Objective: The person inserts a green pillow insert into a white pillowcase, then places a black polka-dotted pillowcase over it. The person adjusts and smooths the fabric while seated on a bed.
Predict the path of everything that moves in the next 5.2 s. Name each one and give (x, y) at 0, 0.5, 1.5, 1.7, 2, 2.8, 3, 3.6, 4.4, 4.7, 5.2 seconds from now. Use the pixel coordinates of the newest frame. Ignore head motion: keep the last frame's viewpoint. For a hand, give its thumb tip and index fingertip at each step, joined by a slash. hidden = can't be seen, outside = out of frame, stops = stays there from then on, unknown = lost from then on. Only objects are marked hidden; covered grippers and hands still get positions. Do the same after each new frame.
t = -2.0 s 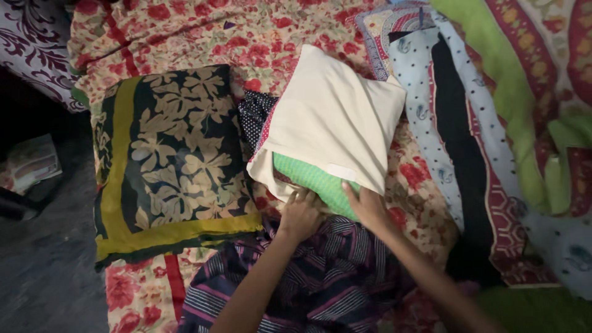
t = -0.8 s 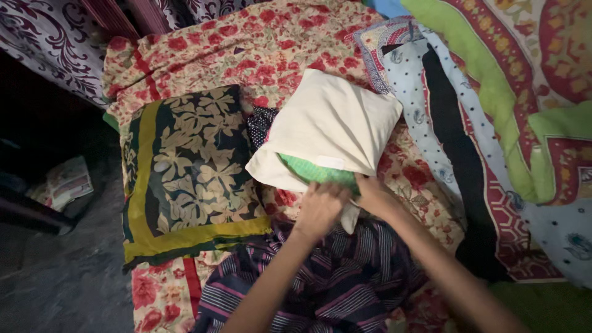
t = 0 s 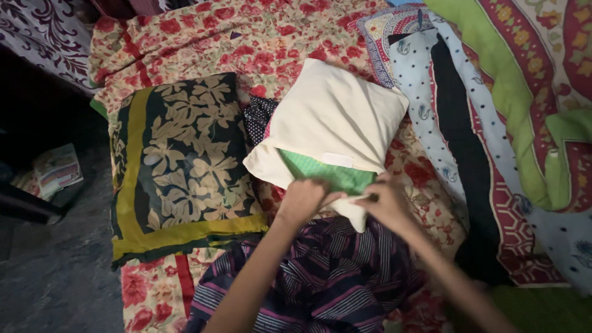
cream pillowcase with mandala front: (331, 132) (336, 140) (334, 147) (333, 147) (333, 145) (336, 144) (336, 144) (336, 144) (339, 153) (334, 153) (323, 159)
left hand: (343, 198)/(321, 195) (314, 190)/(292, 185) (344, 196)/(336, 187) (346, 190)/(338, 186) (341, 181)/(334, 180) (341, 180)/(334, 179) (343, 188)/(334, 171) (349, 205)/(353, 180) (274, 198)/(277, 182) (278, 189)/(280, 181) (257, 199)/(254, 199)
right hand: (353, 205)/(361, 200) (399, 185)/(403, 181) (368, 183)/(368, 181) (368, 178)/(368, 177) (362, 191)/(363, 187) (363, 181)/(372, 180) (367, 179)/(376, 167) (350, 205)/(351, 177) (410, 191)/(410, 175) (408, 192)/(409, 184) (372, 233)/(376, 231)

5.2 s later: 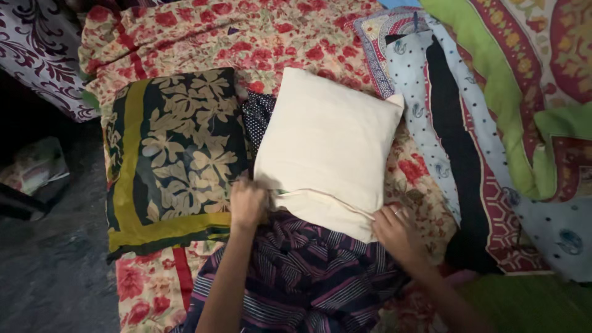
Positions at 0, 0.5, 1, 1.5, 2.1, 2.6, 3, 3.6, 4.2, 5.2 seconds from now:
cream pillowcase with mandala front: (327, 153) (325, 154) (331, 153) (336, 110) (325, 158) (327, 168) (327, 168) (330, 163) (311, 1) (322, 18)
left hand: (259, 193)/(256, 193) (266, 198)/(259, 203) (267, 194)/(261, 200) (218, 163)/(230, 167) (305, 126)/(297, 113) (311, 176)/(303, 156) (299, 185)/(290, 161) (286, 184)/(254, 169) (259, 90)/(221, 70) (259, 199)/(248, 176)
right hand: (374, 225)/(378, 223) (373, 230)/(374, 225) (360, 162)/(371, 158) (354, 169)/(350, 139) (318, 132)/(321, 109) (320, 175)/(316, 152) (344, 179)/(351, 153) (391, 177)/(378, 186) (360, 24)/(374, 13) (333, 204)/(338, 174)

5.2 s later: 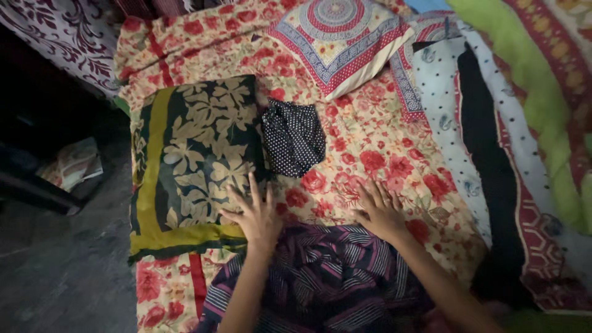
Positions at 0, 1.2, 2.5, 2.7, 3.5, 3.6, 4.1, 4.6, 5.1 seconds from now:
black polka-dot pillowcase: (292, 138) (310, 161) (295, 84) (299, 100) (317, 103) (317, 128) (332, 133) (322, 111) (329, 135)
left hand: (279, 205)/(268, 182) (343, 204)/(341, 193) (269, 45)/(248, 43) (274, 42)/(253, 45) (312, 49)/(306, 29) (326, 79)/(319, 54) (329, 66)/(328, 64) (234, 58)/(225, 59) (270, 111)/(244, 90)
right hand: (354, 214)/(360, 184) (366, 213)/(370, 192) (331, 120)/(335, 73) (331, 107)/(328, 100) (330, 76)/(337, 73) (333, 70)/(336, 72) (356, 67)/(360, 66) (449, 48)/(444, 57) (442, 69)/(446, 80)

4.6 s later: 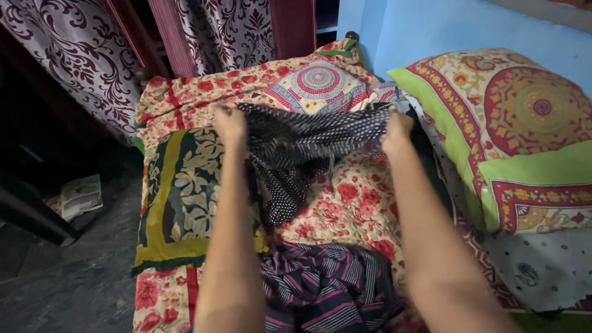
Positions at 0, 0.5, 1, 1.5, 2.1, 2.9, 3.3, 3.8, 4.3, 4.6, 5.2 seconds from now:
black polka-dot pillowcase: (301, 148) (305, 167) (313, 180) (310, 177) (300, 150) (310, 141) (318, 154) (315, 148) (303, 141) (303, 138) (302, 134)
left hand: (235, 106)/(228, 107) (259, 145)/(241, 129) (310, 143)/(301, 113) (299, 126)/(303, 122) (292, 60)/(299, 57) (235, 92)/(241, 98) (237, 136)/(250, 129) (218, 115)/(219, 117) (221, 131)/(209, 95) (224, 138)/(212, 96) (212, 103)/(196, 110)
right hand: (392, 107)/(390, 113) (389, 121)/(393, 129) (324, 128)/(324, 130) (331, 140)/(335, 139) (314, 162)/(328, 164) (390, 125)/(395, 127) (404, 116)/(407, 115) (407, 116)/(395, 111) (380, 136)/(380, 105) (375, 152)/(391, 102) (383, 111)/(385, 91)

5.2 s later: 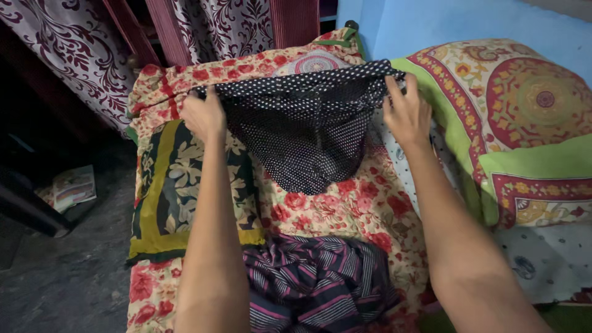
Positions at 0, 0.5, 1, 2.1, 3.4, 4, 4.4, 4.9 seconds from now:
black polka-dot pillowcase: (303, 122) (303, 128) (303, 123) (304, 128) (309, 128) (314, 148) (311, 167) (306, 62)
left hand: (211, 88)/(195, 96) (219, 108)/(200, 92) (228, 114)/(217, 74) (233, 105)/(204, 69) (239, 96)/(212, 80) (243, 113)/(250, 111) (242, 135)/(235, 141) (211, 57)/(189, 28)
right hand: (387, 99)/(389, 79) (391, 89)/(396, 89) (381, 117)/(383, 75) (384, 118)/(375, 109) (386, 104)/(404, 79) (396, 109)/(410, 105) (395, 116)/(400, 112) (423, 27)/(441, 16)

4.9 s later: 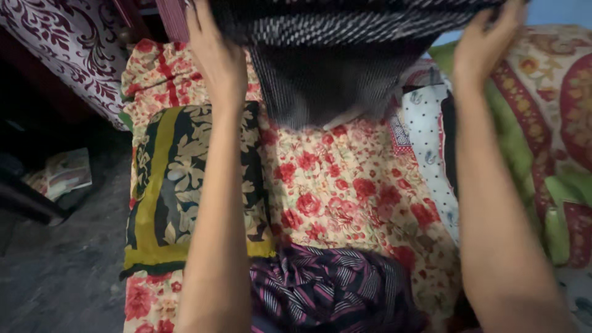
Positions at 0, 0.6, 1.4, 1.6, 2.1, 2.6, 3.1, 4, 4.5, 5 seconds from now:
black polka-dot pillowcase: (338, 51) (314, 111) (318, 126) stops
dark floral pillow with yellow border: (192, 187) (192, 187) (192, 187) (192, 187) (204, 179) (205, 183) (206, 174) (300, 162) (353, 270) (345, 287)
left hand: (223, 43)/(197, 4) (248, 149)/(248, 128) (209, 148)/(198, 148) (193, 158)/(145, 175) (158, 175)/(151, 187) (167, 184)/(143, 194) (165, 187)/(141, 194) (219, 254)/(209, 252) (289, 217)/(288, 208) (302, 203)/(307, 195)
right hand: (486, 14)/(513, 1) (395, 150)/(397, 152) (408, 168)/(409, 172) (411, 167)/(408, 171) (373, 159)/(374, 164) (261, 203)/(282, 201) (244, 193)/(270, 187) (383, 136)/(377, 140) (404, 203)/(401, 208) (391, 248)/(389, 251)

